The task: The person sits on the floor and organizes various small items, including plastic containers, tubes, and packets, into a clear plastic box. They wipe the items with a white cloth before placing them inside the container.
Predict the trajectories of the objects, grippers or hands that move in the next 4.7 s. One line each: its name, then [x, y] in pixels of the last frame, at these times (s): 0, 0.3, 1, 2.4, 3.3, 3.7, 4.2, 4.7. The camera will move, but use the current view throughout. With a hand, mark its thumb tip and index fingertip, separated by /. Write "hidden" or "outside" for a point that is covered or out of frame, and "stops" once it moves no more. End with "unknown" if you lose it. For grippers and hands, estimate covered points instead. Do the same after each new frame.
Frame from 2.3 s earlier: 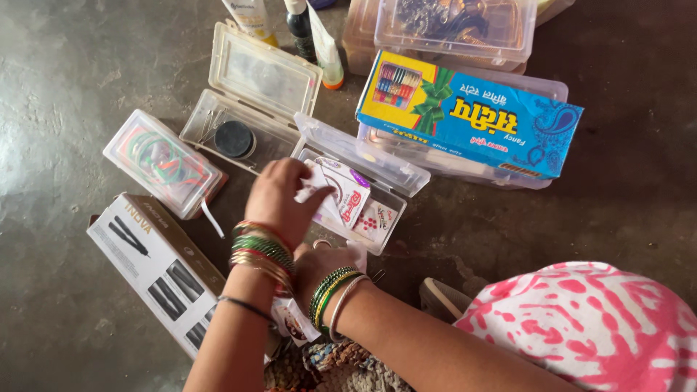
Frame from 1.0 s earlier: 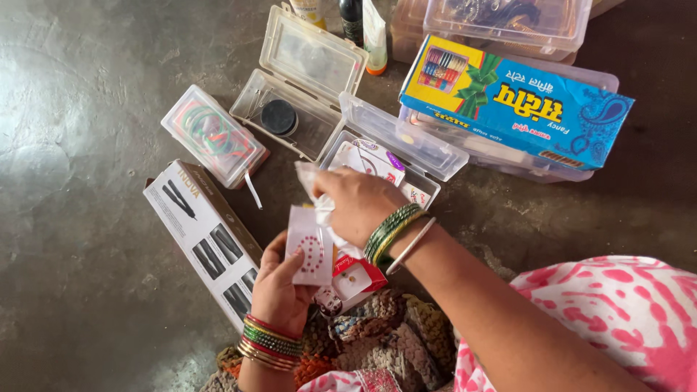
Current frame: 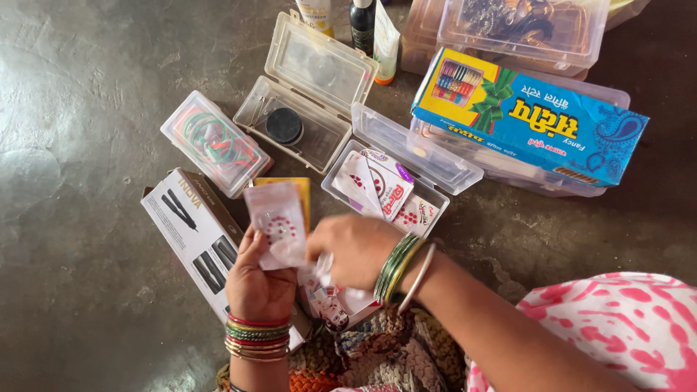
white cloth: [332, 278] [321, 248] [397, 253] [328, 229] [336, 197] [273, 238] [286, 212] [408, 264]
white and yellow bindi packet with red dot oval: [278, 223] [289, 226] [363, 200] [365, 183] stops
red bindi card with woman's face and white back: [335, 305] [335, 305] hidden hidden [311, 236] [296, 211] [302, 213] [331, 204]
left hand: [260, 236]/[267, 212] [279, 236]/[283, 207] [343, 185]/[352, 176] [322, 269]/[308, 257] [294, 233]/[296, 219] [270, 222]/[283, 197] [273, 223]/[284, 194] [308, 205]/[306, 183]
right hand: [331, 268]/[317, 260] [325, 229]/[288, 196] [348, 287]/[350, 284] [341, 247]/[337, 236] [355, 186]/[336, 167] [306, 262]/[294, 253] [321, 235]/[302, 234] [359, 309]/[358, 298]

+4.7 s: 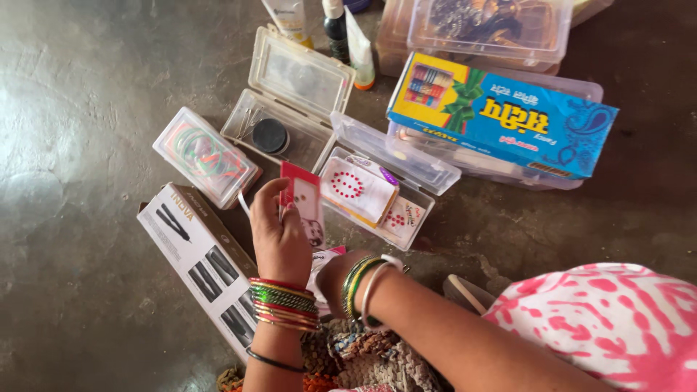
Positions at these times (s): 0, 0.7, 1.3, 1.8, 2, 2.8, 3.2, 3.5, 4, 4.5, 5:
white cloth: [394, 262] [385, 269] [373, 296] [361, 276] [351, 257] [335, 237] [270, 228] [307, 230] [288, 231] [348, 187] [370, 218]
red bindi card with woman's face and white back: [304, 205] [388, 204] [385, 202] [385, 202] [385, 202] [385, 202] [385, 202] [385, 202] [385, 202] hidden hidden
pink bindi packet with maroon dot cluster: [324, 290] [324, 290] [324, 290] [320, 282] [296, 259] [314, 259] [288, 223] [282, 229] [273, 220] [327, 207] [333, 187]
left hand: [291, 209]/[289, 188] [370, 163]/[344, 152] [291, 250]/[286, 237] [314, 280]/[297, 260] [290, 259]/[287, 249] [303, 254]/[292, 251] [267, 231]/[274, 227] [256, 224]/[255, 222] [255, 224]/[258, 203] [303, 206]/[305, 202] [345, 217]/[293, 186]
right hand: [347, 308]/[347, 298] [336, 302]/[336, 296] [340, 252]/[346, 249] [340, 233]/[338, 228] [342, 216]/[336, 210] [336, 214]/[329, 204] [306, 262]/[275, 237] [315, 226]/[296, 225] [306, 230]/[291, 231] [353, 187]/[365, 195] [365, 183]/[360, 187]

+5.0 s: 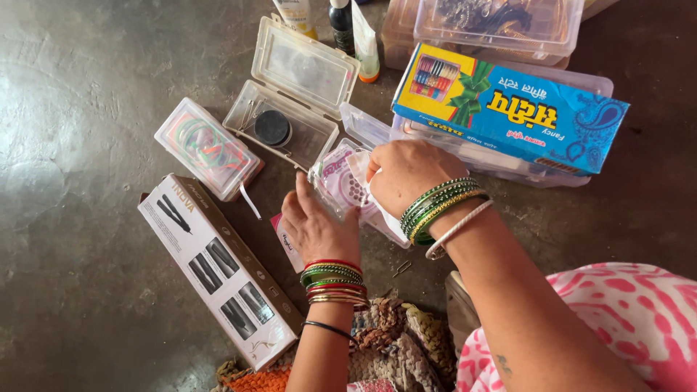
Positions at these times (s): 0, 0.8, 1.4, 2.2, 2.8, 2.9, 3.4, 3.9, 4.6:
white cloth: [383, 215] [387, 235] [365, 240] [286, 197] [276, 187] [261, 208] [329, 290] [428, 254] [432, 257]
white bindi card with pink corners: [288, 237] [288, 237] [300, 245] [270, 219] [278, 219] [278, 218] [298, 202] [392, 201] [393, 208]
left hand: [356, 213]/[303, 180] [318, 209]/[313, 185] [294, 242]/[285, 229] [302, 241]/[302, 237] [304, 239]/[305, 238] [304, 240]/[307, 238] [302, 229]/[300, 220] [361, 221]/[309, 175] [383, 217]/[359, 209]
right hand: [380, 178]/[374, 182] [373, 190]/[370, 194] [356, 203]/[346, 203] [321, 201]/[299, 184] [323, 198]/[294, 193] [317, 212]/[273, 207] [364, 299]/[363, 292] [365, 296]/[365, 290] [350, 297]/[358, 276]

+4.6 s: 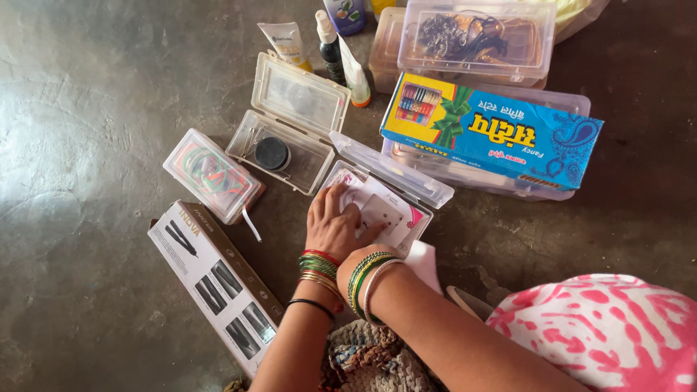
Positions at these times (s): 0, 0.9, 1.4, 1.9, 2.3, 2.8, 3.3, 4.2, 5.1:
white cloth: [423, 265] [372, 300] stops
clear plastic box with hinged lid and red sticker: [376, 204] [362, 203] [359, 199] [368, 202] [346, 200] [357, 210] stops
white bindi card with pink corners: [386, 219] [359, 205] hidden hidden hidden hidden hidden hidden hidden
left hand: [378, 228]/[355, 221] [361, 242]/[362, 218] [357, 239]/[357, 222] [362, 252]/[356, 229] [336, 241]/[314, 220] [316, 244]/[302, 219] [311, 254]/[266, 223] [331, 214]/[303, 189] [319, 235]/[300, 220]
right hand: [347, 306]/[356, 286] [370, 175]/[367, 141] [360, 205]/[359, 185] [358, 220]/[354, 189] [344, 247]/[332, 206] [333, 227]/[317, 197] [323, 257]/[315, 197] [340, 225]/[333, 185] [330, 233]/[323, 188]

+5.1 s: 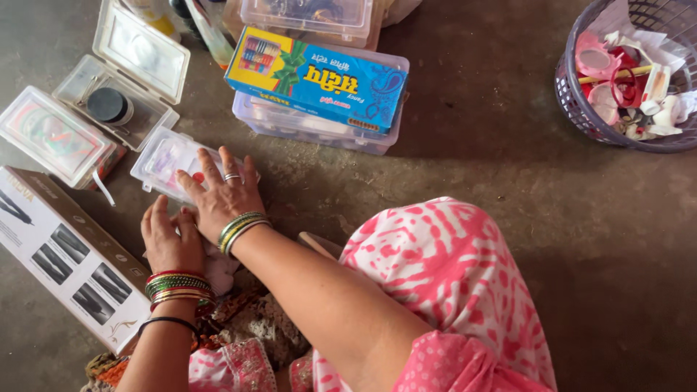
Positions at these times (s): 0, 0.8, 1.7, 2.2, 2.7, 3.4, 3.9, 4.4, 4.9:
clear plastic box with hinged lid and red sticker: [194, 174] [190, 174] [162, 165] [159, 161] [173, 175] [187, 184] [196, 182] [168, 149] [150, 184]
left hand: [181, 211]/[163, 199] [158, 185]/[124, 185] [155, 185]/[165, 179] [171, 210]/[172, 197] [158, 193]/[139, 172] [169, 197]/[160, 178] [185, 210]/[187, 191] [200, 201]/[175, 173] [125, 198]/[132, 189]
right hand: [190, 207]/[180, 163] [184, 180]/[185, 158] [169, 183]/[211, 155] [156, 144]/[182, 153] [158, 174]/[206, 135] [178, 149]/[218, 132] [194, 141]/[209, 141] [192, 148]/[204, 166] [159, 189]/[192, 187]

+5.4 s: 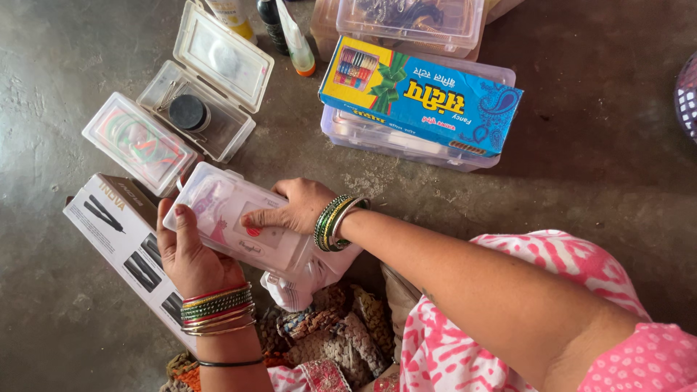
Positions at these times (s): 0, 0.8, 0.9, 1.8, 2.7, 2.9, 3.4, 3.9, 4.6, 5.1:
clear plastic box with hinged lid and red sticker: [240, 220] [207, 192] [207, 192] [211, 189] [184, 190] [185, 191] [178, 191] [192, 184] [179, 192] [188, 199]
left hand: [177, 209]/[170, 194] [179, 211]/[202, 199] [181, 210]/[202, 201] [171, 217]/[191, 189] [92, 196]/[141, 163] [97, 203]/[143, 164] [88, 198]/[120, 167] [122, 192]/[153, 157] [103, 159]/[142, 138] [120, 165]/[140, 145]
right hand: [247, 224]/[281, 209] [239, 257]/[254, 169] [240, 258]/[255, 171] [249, 249]/[259, 174] [233, 265]/[229, 161] [242, 261]/[228, 159] [244, 262]/[228, 159] [256, 260]/[223, 159] [228, 255]/[203, 199] [235, 260]/[201, 213]

